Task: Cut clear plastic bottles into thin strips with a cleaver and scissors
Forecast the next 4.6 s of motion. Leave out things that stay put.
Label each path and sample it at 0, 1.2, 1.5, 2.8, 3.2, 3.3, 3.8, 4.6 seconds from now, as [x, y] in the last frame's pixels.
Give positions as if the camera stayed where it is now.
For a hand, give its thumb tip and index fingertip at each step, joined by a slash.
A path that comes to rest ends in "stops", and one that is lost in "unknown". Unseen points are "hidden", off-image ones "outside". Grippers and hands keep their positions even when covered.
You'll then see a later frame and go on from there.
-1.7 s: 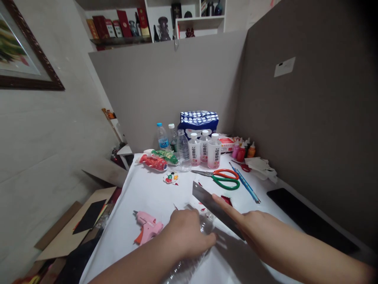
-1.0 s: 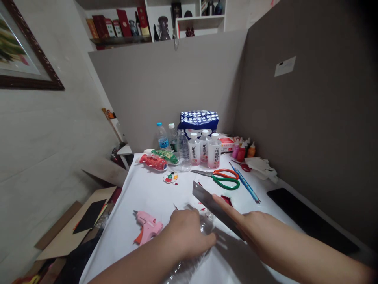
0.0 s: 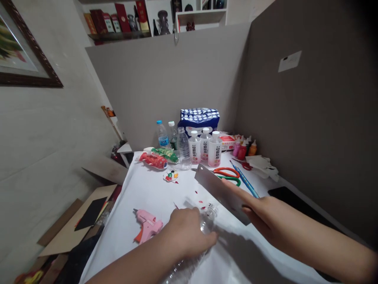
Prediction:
steel cleaver with black handle: [227, 197] [209, 205] [219, 210] hidden [204, 202] [202, 200] [233, 226] [227, 218]
left hand: [217, 233]/[199, 224] [217, 237]/[200, 230] [220, 238]/[199, 235] [221, 245]/[203, 226] [214, 243]/[202, 232] [213, 243]/[201, 232] [218, 248]/[202, 226] [216, 244]/[201, 225]
right hand: [247, 213]/[224, 184] [236, 221]/[202, 187] [251, 235]/[214, 194] unknown

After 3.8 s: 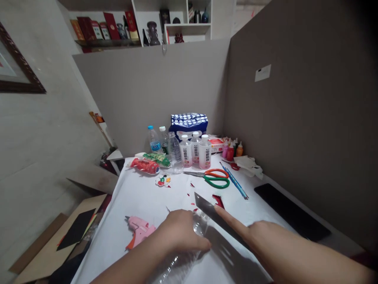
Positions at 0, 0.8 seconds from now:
steel cleaver with black handle: [223, 224] [218, 217]
right hand: [267, 258]/[216, 205] [249, 250]/[213, 201]

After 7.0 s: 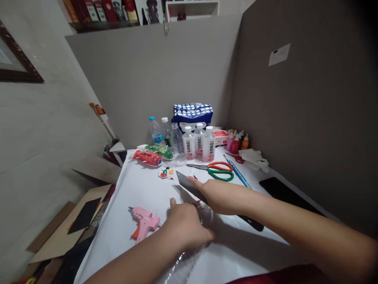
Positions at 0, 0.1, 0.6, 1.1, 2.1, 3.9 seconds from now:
steel cleaver with black handle: [198, 194] [199, 194] [201, 196] [210, 200] [197, 195] [221, 211]
clear uncapped plastic bottle: [185, 253] [187, 253] [186, 254] [187, 254] [185, 254] [181, 247]
left hand: [216, 225]/[203, 221] [216, 222]/[203, 220] [217, 224]/[202, 217] [219, 230]/[202, 220] [211, 230]/[195, 227] [212, 233]/[196, 224]
right hand: [214, 204]/[187, 176] [215, 206]/[187, 176] [224, 213]/[192, 178] [234, 222]/[204, 180] [220, 210]/[191, 177] [260, 236]/[215, 195]

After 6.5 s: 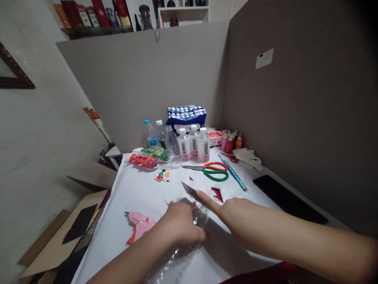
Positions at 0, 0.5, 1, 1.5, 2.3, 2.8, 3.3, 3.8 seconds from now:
steel cleaver with black handle: [206, 205] [195, 197] [223, 218] [195, 198] [224, 218] [195, 197] [227, 221] [197, 198]
left hand: [206, 235]/[191, 223] [207, 231]/[194, 223] [217, 247]/[193, 222] [208, 241]/[193, 228] [205, 235]/[193, 224] [203, 237]/[192, 225] [204, 235]/[192, 225] [203, 238]/[192, 224]
right hand: [246, 233]/[198, 190] [221, 218]/[188, 181] [270, 254]/[216, 198] [217, 210]/[186, 182] [262, 244]/[214, 197] [216, 209]/[185, 181] [274, 256]/[220, 201] [218, 209]/[186, 182]

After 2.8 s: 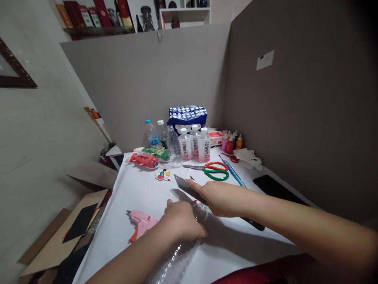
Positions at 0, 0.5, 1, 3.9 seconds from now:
steel cleaver with black handle: [196, 196] [227, 219] [198, 197] [198, 193]
right hand: [216, 208]/[186, 180] [274, 254]/[221, 200] [219, 208]/[187, 181] [212, 204]/[187, 178]

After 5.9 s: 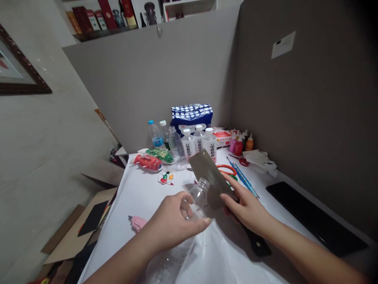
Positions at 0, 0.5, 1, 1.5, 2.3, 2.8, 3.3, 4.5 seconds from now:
steel cleaver with black handle: [219, 189] [221, 187] [216, 201] [216, 203] [209, 207] [209, 207] [197, 202] hidden
clear uncapped plastic bottle: [177, 246] [177, 260] [180, 265] [180, 263] [179, 264] [176, 266] [176, 258] [178, 262]
left hand: [209, 221]/[194, 208] [207, 234]/[188, 227] [211, 234]/[190, 225] [209, 234]/[190, 224] [209, 234]/[194, 229] [207, 232]/[190, 228] [199, 239]/[191, 228] [203, 241]/[197, 234]
right hand: [221, 193]/[220, 172] [225, 193]/[220, 173] [225, 206]/[213, 183] [226, 208]/[212, 186] [241, 233]/[208, 194] [236, 224]/[203, 187] [220, 215]/[188, 183] unknown

